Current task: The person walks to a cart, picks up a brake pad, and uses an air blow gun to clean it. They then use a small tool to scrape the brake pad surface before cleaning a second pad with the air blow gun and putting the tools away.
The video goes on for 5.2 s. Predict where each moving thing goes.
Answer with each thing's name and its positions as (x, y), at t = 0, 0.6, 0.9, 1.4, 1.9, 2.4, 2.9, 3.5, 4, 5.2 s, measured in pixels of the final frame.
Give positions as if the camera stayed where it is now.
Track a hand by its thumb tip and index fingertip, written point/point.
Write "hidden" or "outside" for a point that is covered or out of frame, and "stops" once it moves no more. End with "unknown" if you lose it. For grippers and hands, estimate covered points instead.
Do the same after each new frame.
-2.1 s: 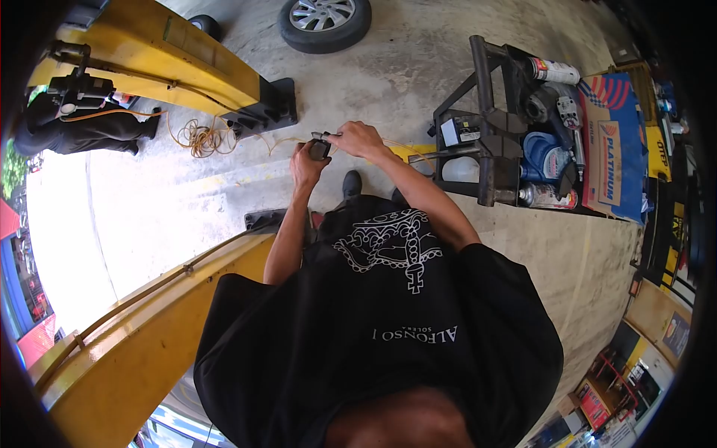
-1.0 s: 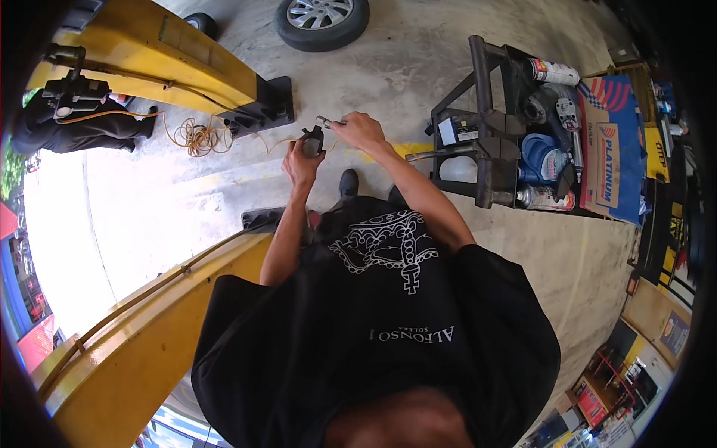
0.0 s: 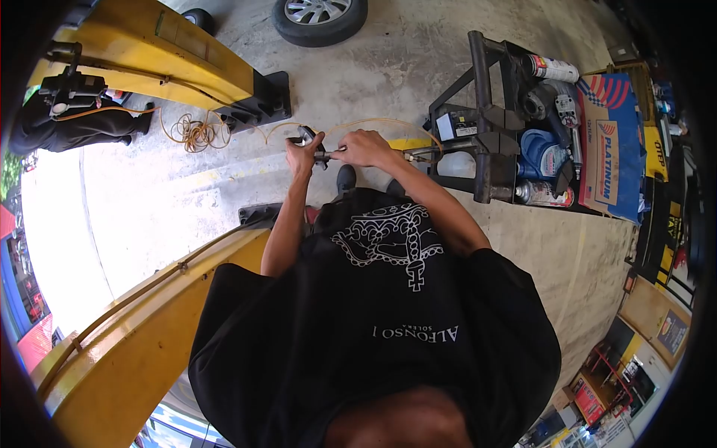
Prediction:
metal pneumatic air tool: (335, 155) (334, 157) (336, 151) (328, 159) (330, 132) (339, 131) (372, 156) (440, 220) (480, 239) (474, 226)
dark brake pad: (315, 147) (314, 139) (318, 137) (309, 145) (312, 136) (321, 134) (345, 143) (434, 169) (551, 162) (551, 157)
dark brake pad: (563, 177) (563, 177) (563, 177) (563, 177) (563, 177) (563, 177) (563, 177) (563, 177) (563, 177) (551, 210)
left hand: (324, 135)/(296, 141) (322, 127)/(296, 133) (325, 126)/(302, 131) (316, 133)/(295, 139) (325, 147)/(306, 131) (328, 146)/(318, 128) (334, 130)/(352, 130) (431, 151)/(441, 154) (551, 149)/(547, 145) (549, 230)/(548, 198)
right hand: (334, 158)/(344, 151) (337, 159)/(348, 155) (338, 157)/(348, 152) (328, 161)/(339, 156) (326, 139)/(339, 139) (332, 139)/(341, 143) (371, 156)/(378, 155) (438, 225)/(430, 223) (481, 243)/(471, 239) (476, 224)/(466, 226)

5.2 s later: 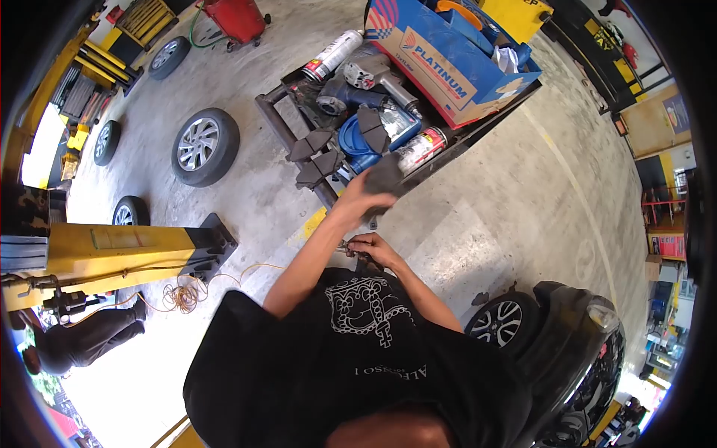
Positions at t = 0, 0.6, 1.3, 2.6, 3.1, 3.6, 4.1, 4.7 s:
metal pneumatic air tool: (354, 248) (257, 248) (230, 265) (231, 274) (238, 279) (232, 263) (235, 268) (235, 274)
dark brake pad: (383, 179) (251, 266) (235, 276) (234, 280) (231, 283) (236, 285) stops
left hand: (391, 200)/(381, 170) (237, 261)/(252, 255) (224, 273)/(236, 266) (221, 279)/(233, 270) (223, 283)/(228, 271) (227, 283)/(238, 272) (229, 284)/(238, 273) (228, 278)/(237, 268)
right hand: (351, 245)/(349, 253) (254, 250)/(267, 250) (224, 264)/(237, 259) (228, 278)/(238, 270) (234, 281)/(244, 275) (227, 261)/(239, 257) (230, 274)/(242, 268) (230, 277)/(243, 273)

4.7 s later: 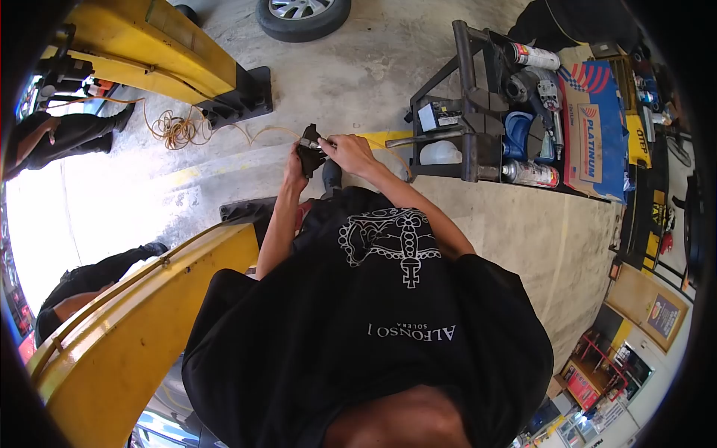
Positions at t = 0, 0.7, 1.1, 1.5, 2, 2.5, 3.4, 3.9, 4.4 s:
metal pneumatic air tool: (325, 144) (333, 127) (336, 142) (347, 153) (409, 167) (447, 202) (462, 207) (461, 205) (436, 176)
dark brake pad: (310, 151) (314, 150) (320, 145) (332, 134) (376, 113) (547, 173) (548, 156) stops
small metal brake parts: hidden hidden hidden hidden hidden hidden (552, 135) (559, 139) (439, 122)
left hand: (296, 141)/(313, 137) (301, 135)/(320, 138) (312, 134)/(326, 136) (324, 118)/(342, 123) (377, 96)/(394, 108) (553, 157)/(545, 157) (557, 149)/(549, 134) (557, 133)/(556, 133) (454, 126)/(445, 118)
right hand: (321, 144)/(331, 149) (336, 118)/(342, 128) (334, 135)/(342, 142) (352, 147)/(358, 156) (401, 171)/(397, 166) (443, 200)/(437, 194) (459, 203)/(453, 198) (459, 202)/(452, 198) (431, 173)/(423, 172)

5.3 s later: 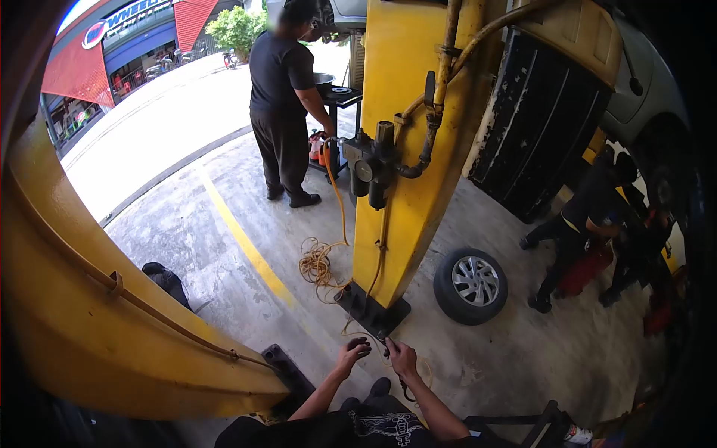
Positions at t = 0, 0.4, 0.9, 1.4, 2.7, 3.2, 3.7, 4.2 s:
metal pneumatic air tool: (389, 347) (338, 280) (274, 133) (260, 116) hidden hidden hidden hidden
small metal brake parts: (361, 346) (372, 277) (442, 377) hidden hidden hidden (597, 319) (590, 345)
left hand: (367, 347)/(369, 342) (345, 291)/(337, 287) (280, 131)/(275, 139) (272, 112)/(267, 121) (463, 315)/(457, 317) (512, 309)/(506, 310) (600, 320)/(596, 322) (593, 347)/(589, 349)
right hand: (385, 340)/(388, 349) (366, 284)/(372, 274) (440, 366)/(437, 368) (413, 381)/(410, 383) (563, 395)/(562, 395) (631, 335)/(633, 327) (660, 323)/(659, 321) (660, 332)/(660, 330)

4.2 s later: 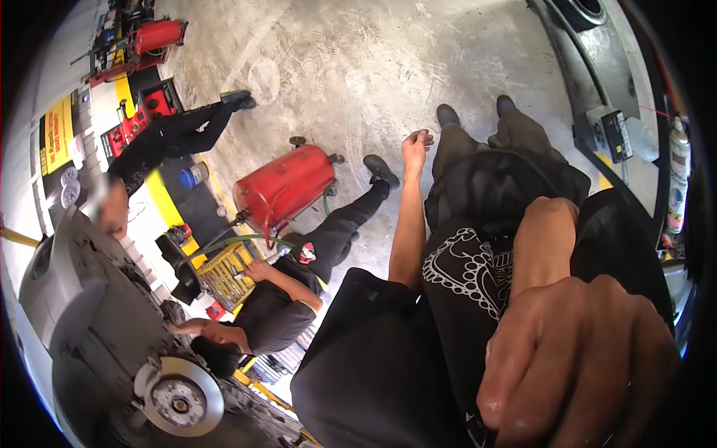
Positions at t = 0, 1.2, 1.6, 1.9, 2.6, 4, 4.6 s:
small metal brake parts: (423, 139) (418, 146) (420, 142) (423, 138) (418, 124) outside hidden
left hand: (421, 130)/(425, 130) (417, 138)/(421, 138) (419, 134)/(422, 133) (421, 131)/(425, 130) (417, 115)/(421, 114) outside unknown
right hand: (561, 447)/(550, 444) outside outside outside outside unknown

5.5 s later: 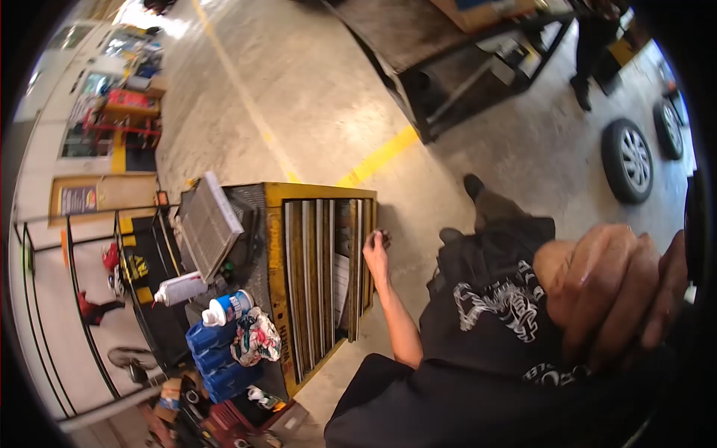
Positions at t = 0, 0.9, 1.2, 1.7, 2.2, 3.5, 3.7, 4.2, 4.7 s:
small metal brake parts: (382, 239) (404, 244) (404, 245) (406, 242) (412, 308) (314, 405) (340, 372) hidden hidden
yellow tool cabinet drawer: (297, 286) (297, 286) (297, 286) (297, 286) (297, 286) hidden hidden (357, 288) (361, 295)
left hand: (377, 232)/(381, 230) (397, 234)/(404, 231) (399, 236)/(405, 235) (401, 233)/(405, 229) (410, 307)/(409, 299) (313, 404)/(309, 400) (337, 367)/(340, 362) (328, 363)/(332, 352) (327, 354)/(329, 346)
right hand: (616, 387)/(620, 370) (610, 399)/(620, 391) (606, 382)/(631, 367) (504, 351)/(504, 329) (436, 398)/(426, 395) (302, 387)/(300, 384) (295, 371)/(295, 368) (291, 356)/(293, 354) (347, 432)/(340, 422)

